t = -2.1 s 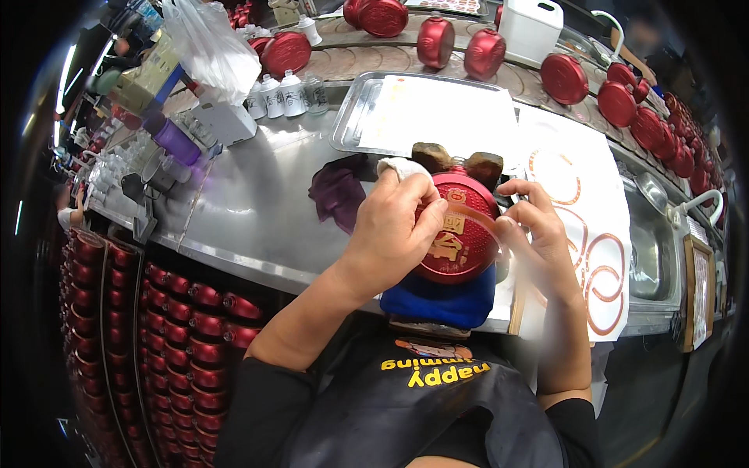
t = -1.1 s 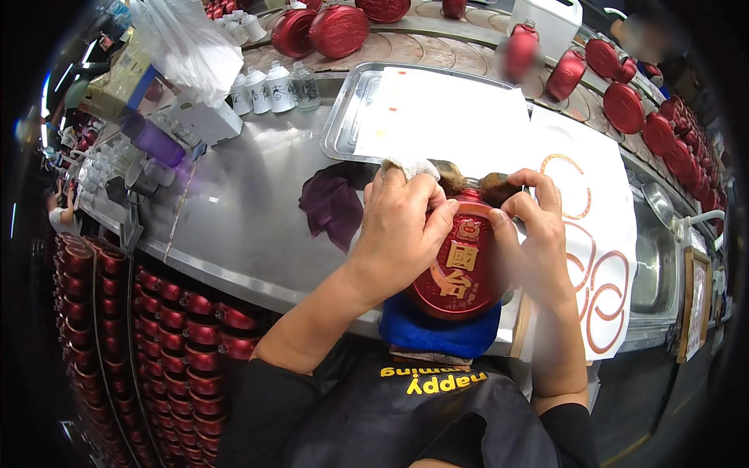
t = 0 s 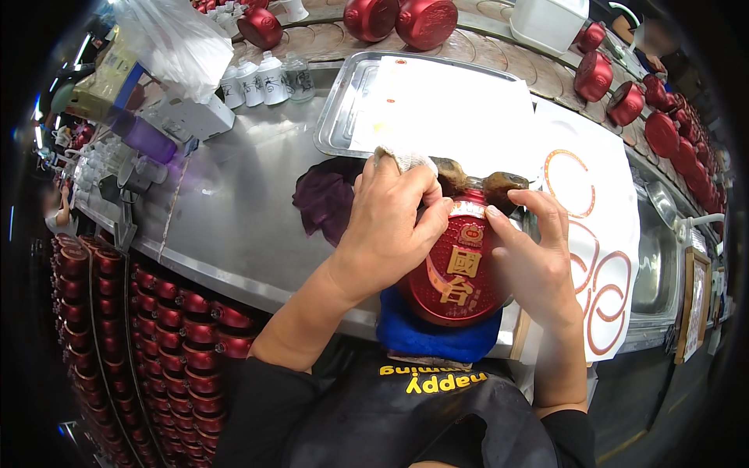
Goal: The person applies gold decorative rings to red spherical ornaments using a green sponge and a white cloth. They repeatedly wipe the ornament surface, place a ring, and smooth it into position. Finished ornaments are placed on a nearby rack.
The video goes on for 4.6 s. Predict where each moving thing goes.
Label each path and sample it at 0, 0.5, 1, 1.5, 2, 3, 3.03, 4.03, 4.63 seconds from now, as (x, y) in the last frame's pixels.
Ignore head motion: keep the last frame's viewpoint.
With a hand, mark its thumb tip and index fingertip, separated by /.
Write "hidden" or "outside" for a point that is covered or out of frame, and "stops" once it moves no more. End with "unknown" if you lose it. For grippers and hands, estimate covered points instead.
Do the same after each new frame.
gold ring decal: (468, 209) (468, 210) (471, 211) (471, 210) (449, 211) (438, 217) (437, 218) (440, 214) (465, 208)
left hand: (445, 206)/(427, 202) (445, 208)/(427, 205) (449, 206)/(431, 206) (446, 206)/(428, 204) (423, 213)/(413, 212) (417, 270)/(414, 212) (419, 271)/(414, 212) (418, 279)/(405, 211) (431, 308)/(430, 223)
right hand: (495, 249)/(489, 213) (495, 247)/(490, 214) (495, 245)/(493, 214) (495, 245)/(495, 210) (498, 245)/(483, 206) (479, 242)/(463, 202) (480, 242)/(464, 202) (479, 239)/(466, 202) (508, 250)/(513, 208)

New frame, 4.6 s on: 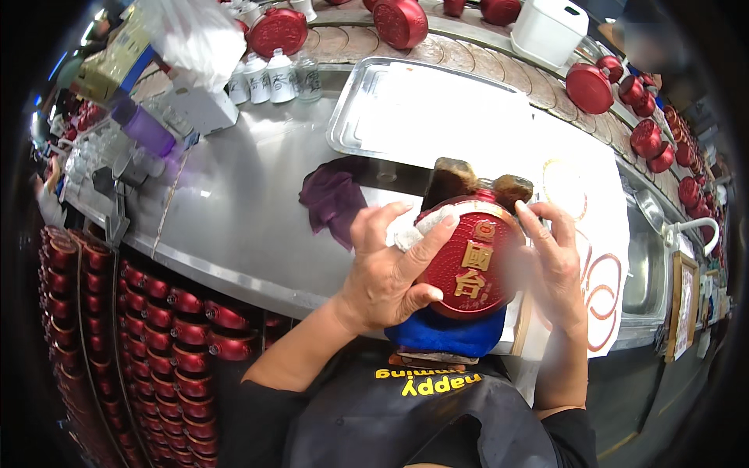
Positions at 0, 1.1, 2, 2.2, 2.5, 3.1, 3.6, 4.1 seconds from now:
round red bottle with gold characters: (469, 257) (470, 266) (477, 270) (477, 271) stops
gold ring decal: (475, 207) (505, 225) (512, 251) (513, 258) (513, 270) stops
left hand: (447, 300)/(443, 221) (492, 262)/(496, 206) (501, 281)/(510, 219) (505, 287)/(516, 228) (506, 284)/(519, 231) (503, 287)/(518, 240) stops
right hand: (513, 247)/(517, 209) (504, 271)/(512, 235) (506, 284)/(513, 261) (505, 302)/(507, 296) (495, 318)/(498, 313) (487, 322)/(492, 315) (500, 290)/(508, 281) (491, 310)/(500, 303)

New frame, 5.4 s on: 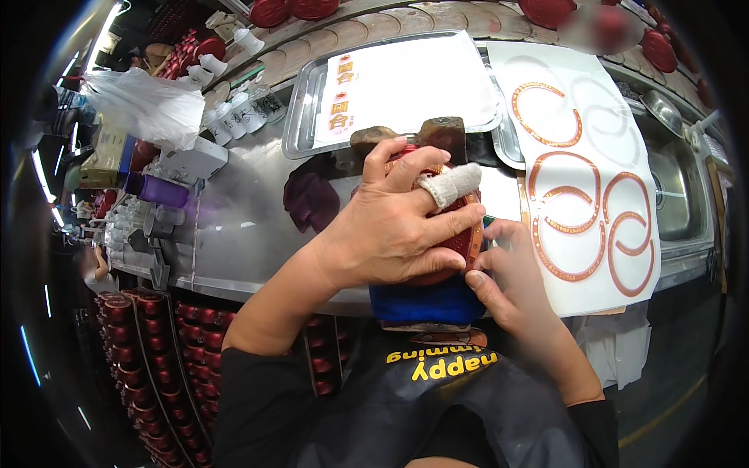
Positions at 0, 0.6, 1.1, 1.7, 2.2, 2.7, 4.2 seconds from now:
round red bottle with gold characters: (429, 227) (428, 224) (426, 225) (425, 224) (416, 219) stops
gold ring decal: (475, 240) (473, 239) (473, 241) (473, 234) (429, 163) (416, 158) (411, 156)
left hand: (466, 264)/(474, 211) (464, 259)/(469, 195) (468, 266)/(477, 208) (463, 257)/(471, 208) (467, 292)/(460, 249) (438, 279)/(440, 273) (411, 285)/(418, 286)
right hand: (468, 280)/(474, 270) (465, 292)/(469, 285) (463, 294)/(466, 285) (463, 294)/(461, 284) (491, 285)/(486, 267) (505, 255)/(475, 226) (476, 283)/(461, 250)

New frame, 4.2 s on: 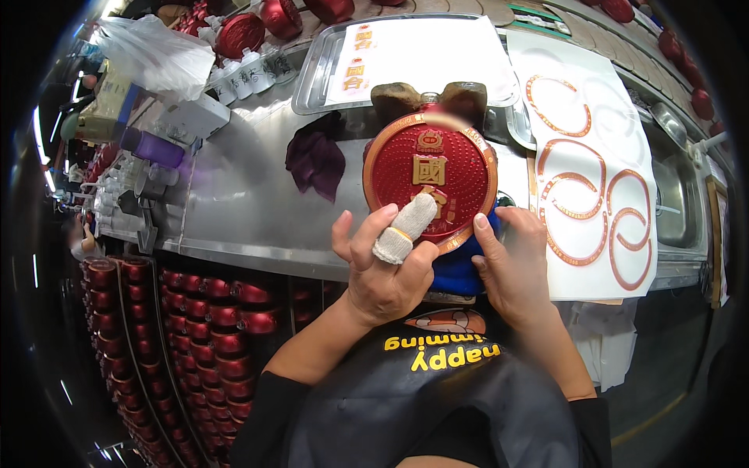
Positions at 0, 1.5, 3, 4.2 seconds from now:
flat green scraper: (504, 201) (460, 229) (555, 225) hidden
left hand: (417, 251)/(425, 252) (409, 249)/(419, 213) (441, 271)/(455, 225) (418, 249)/(422, 255)
right hand: (482, 258)/(473, 217) (482, 250)/(494, 245) (549, 226)/(558, 213) (497, 246)/(472, 209)

